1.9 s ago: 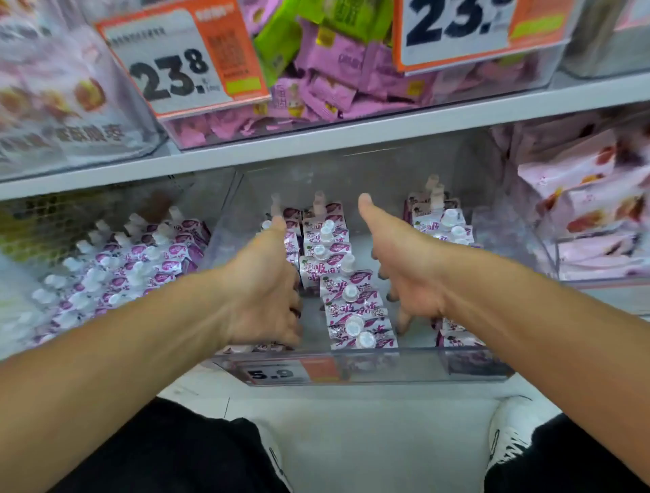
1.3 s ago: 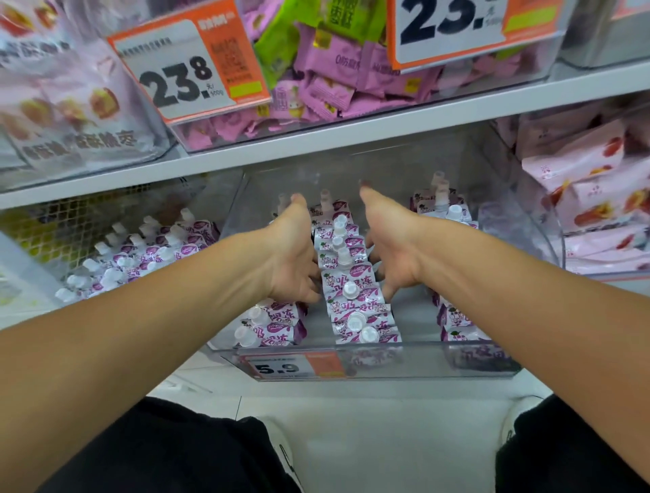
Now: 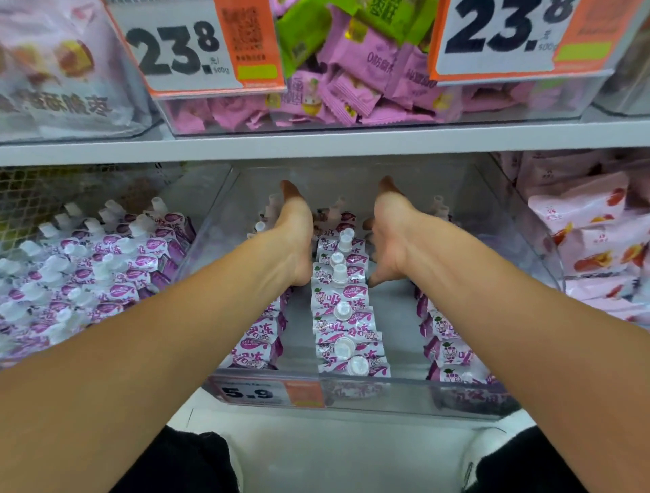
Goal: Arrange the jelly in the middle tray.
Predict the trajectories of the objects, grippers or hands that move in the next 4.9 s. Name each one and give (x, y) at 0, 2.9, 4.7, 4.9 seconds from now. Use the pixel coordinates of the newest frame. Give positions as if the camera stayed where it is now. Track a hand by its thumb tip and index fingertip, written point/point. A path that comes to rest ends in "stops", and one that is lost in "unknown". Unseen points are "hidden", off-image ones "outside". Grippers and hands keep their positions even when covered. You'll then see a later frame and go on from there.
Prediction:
left hand: (293, 171)/(331, 217) (318, 226)/(334, 274) (306, 196)/(319, 237) (322, 204)/(339, 244)
right hand: (385, 182)/(362, 229) (385, 213)/(382, 258) (371, 198)/(364, 246) (360, 192)/(343, 246)

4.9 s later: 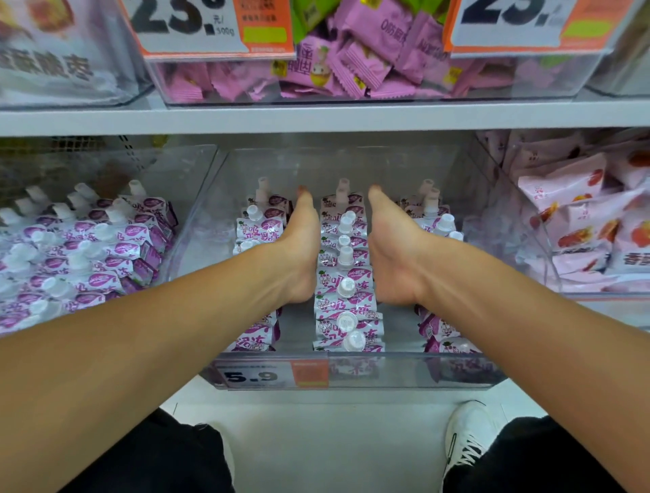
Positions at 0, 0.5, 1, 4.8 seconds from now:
row of purple-white jelly pouches: (346, 274) (347, 275) (347, 276) (318, 273)
left hand: (318, 185)/(331, 229) (324, 191)/(354, 235) (322, 183)/(339, 228) (212, 280)/(188, 302)
right hand: (357, 173)/(334, 230) (346, 197)/(341, 226) (345, 220)/(338, 235) unknown

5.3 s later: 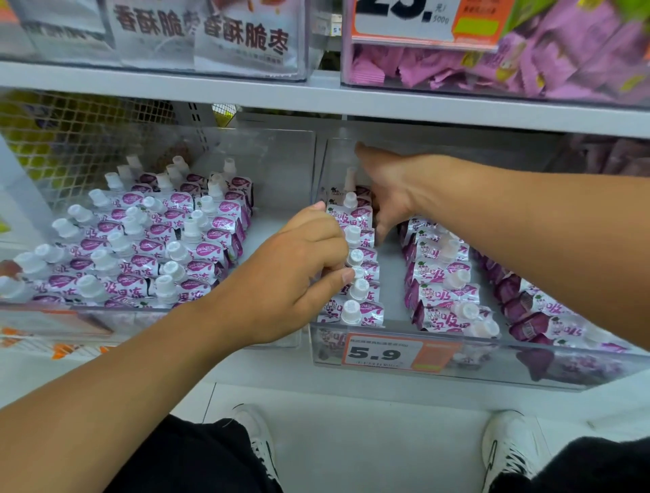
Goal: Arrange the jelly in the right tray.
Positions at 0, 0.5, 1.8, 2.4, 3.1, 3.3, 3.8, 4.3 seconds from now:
row of purple-white jelly pouches: (355, 254) (332, 282) stops
row of purple-white jelly pouches: (208, 244) (208, 244) (208, 244) (210, 227) (235, 259) (241, 257) (236, 246) (237, 251)
left hand: (347, 258)/(325, 275) (244, 307)/(225, 316) (119, 218)/(117, 254) (110, 256)/(124, 264) (136, 212)/(129, 228) (138, 221)/(133, 235) (181, 151)/(187, 173) (182, 135)/(201, 176)
right hand: (346, 161)/(353, 198) (267, 298)/(271, 277) (134, 203)/(184, 221) (152, 304)/(146, 301) (170, 255)/(176, 241) (188, 261)/(185, 244) (251, 196)/(242, 205) (254, 182)/(258, 186)

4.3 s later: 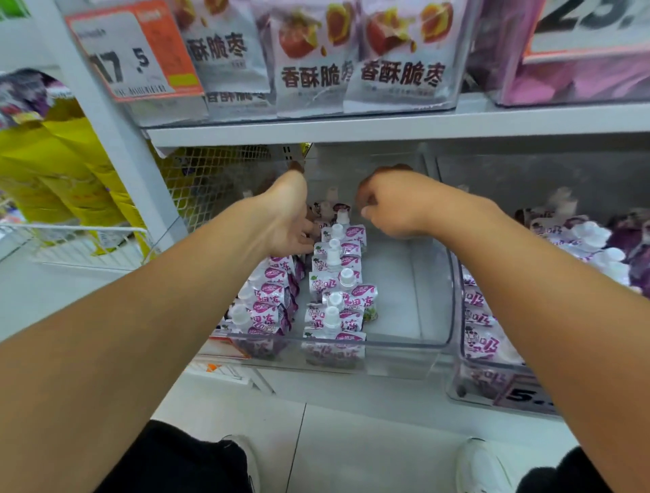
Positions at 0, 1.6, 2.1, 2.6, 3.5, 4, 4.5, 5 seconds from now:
row of purple-white jelly pouches: (338, 274) (361, 274) (388, 272) (388, 268) (400, 276) (399, 288) (389, 250) (420, 285)
left hand: (302, 171)/(309, 205) (306, 232)/(318, 273) (339, 246)/(393, 276) (334, 212)/(365, 251) (360, 190)/(394, 216) (335, 241)/(362, 311) (324, 299)/(296, 322) (320, 307)/(290, 331)
right hand: (369, 209)/(368, 212) (363, 214)/(387, 233) (366, 200)/(384, 226) (381, 172)/(377, 192) (392, 191)/(383, 199) (349, 269)/(345, 279) (363, 327)/(384, 335) (369, 293)/(386, 275)

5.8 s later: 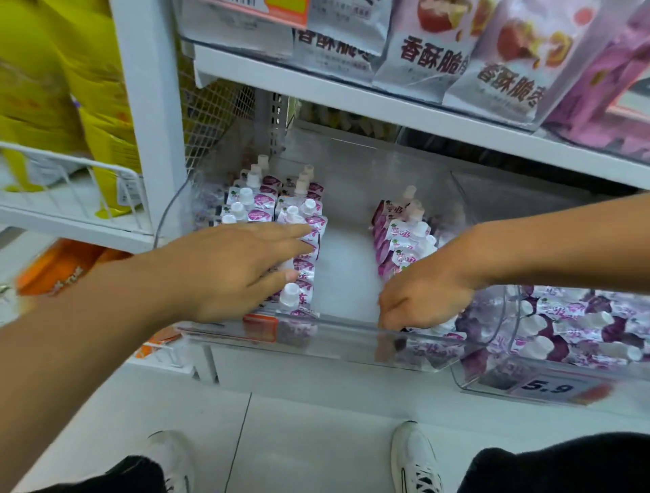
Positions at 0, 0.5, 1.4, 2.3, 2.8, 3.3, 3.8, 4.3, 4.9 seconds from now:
row of purple-white jelly pouches: (408, 254) (413, 284) (418, 293) stops
row of purple-white jelly pouches: (302, 239) (302, 239) (283, 256) (293, 254) (298, 264) (308, 254) (315, 256) (318, 252) (312, 258)
left hand: (302, 271)/(318, 249) (298, 269)/(320, 245) (246, 273)/(231, 273) (266, 249)/(260, 254) (278, 226)/(260, 245) (289, 166)/(285, 230) (281, 164)/(286, 237) (289, 147)/(288, 213) (254, 204)/(254, 201)
right hand: (375, 331)/(395, 330) (362, 289)/(384, 262) (267, 305)/(244, 292) (296, 252)/(280, 242) (276, 261)/(281, 266) (350, 171)/(340, 214) (370, 185)/(338, 244) (347, 188)/(334, 228) (273, 214)/(288, 198)

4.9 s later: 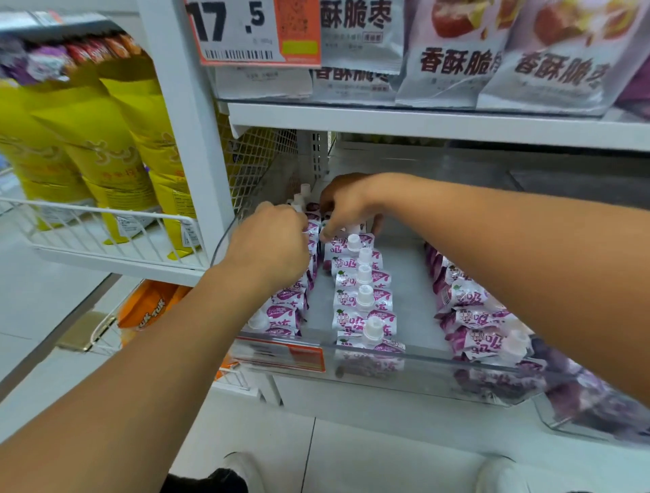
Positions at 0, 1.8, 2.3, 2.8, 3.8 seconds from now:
left hand: (299, 233)/(299, 229) (332, 173)/(349, 204) (339, 174)/(354, 227) (341, 175)/(351, 216) (332, 197)/(336, 245)
right hand: (318, 239)/(332, 221) (405, 166)/(360, 222) (399, 158)/(366, 221) (394, 161)/(360, 209) (419, 194)/(381, 253)

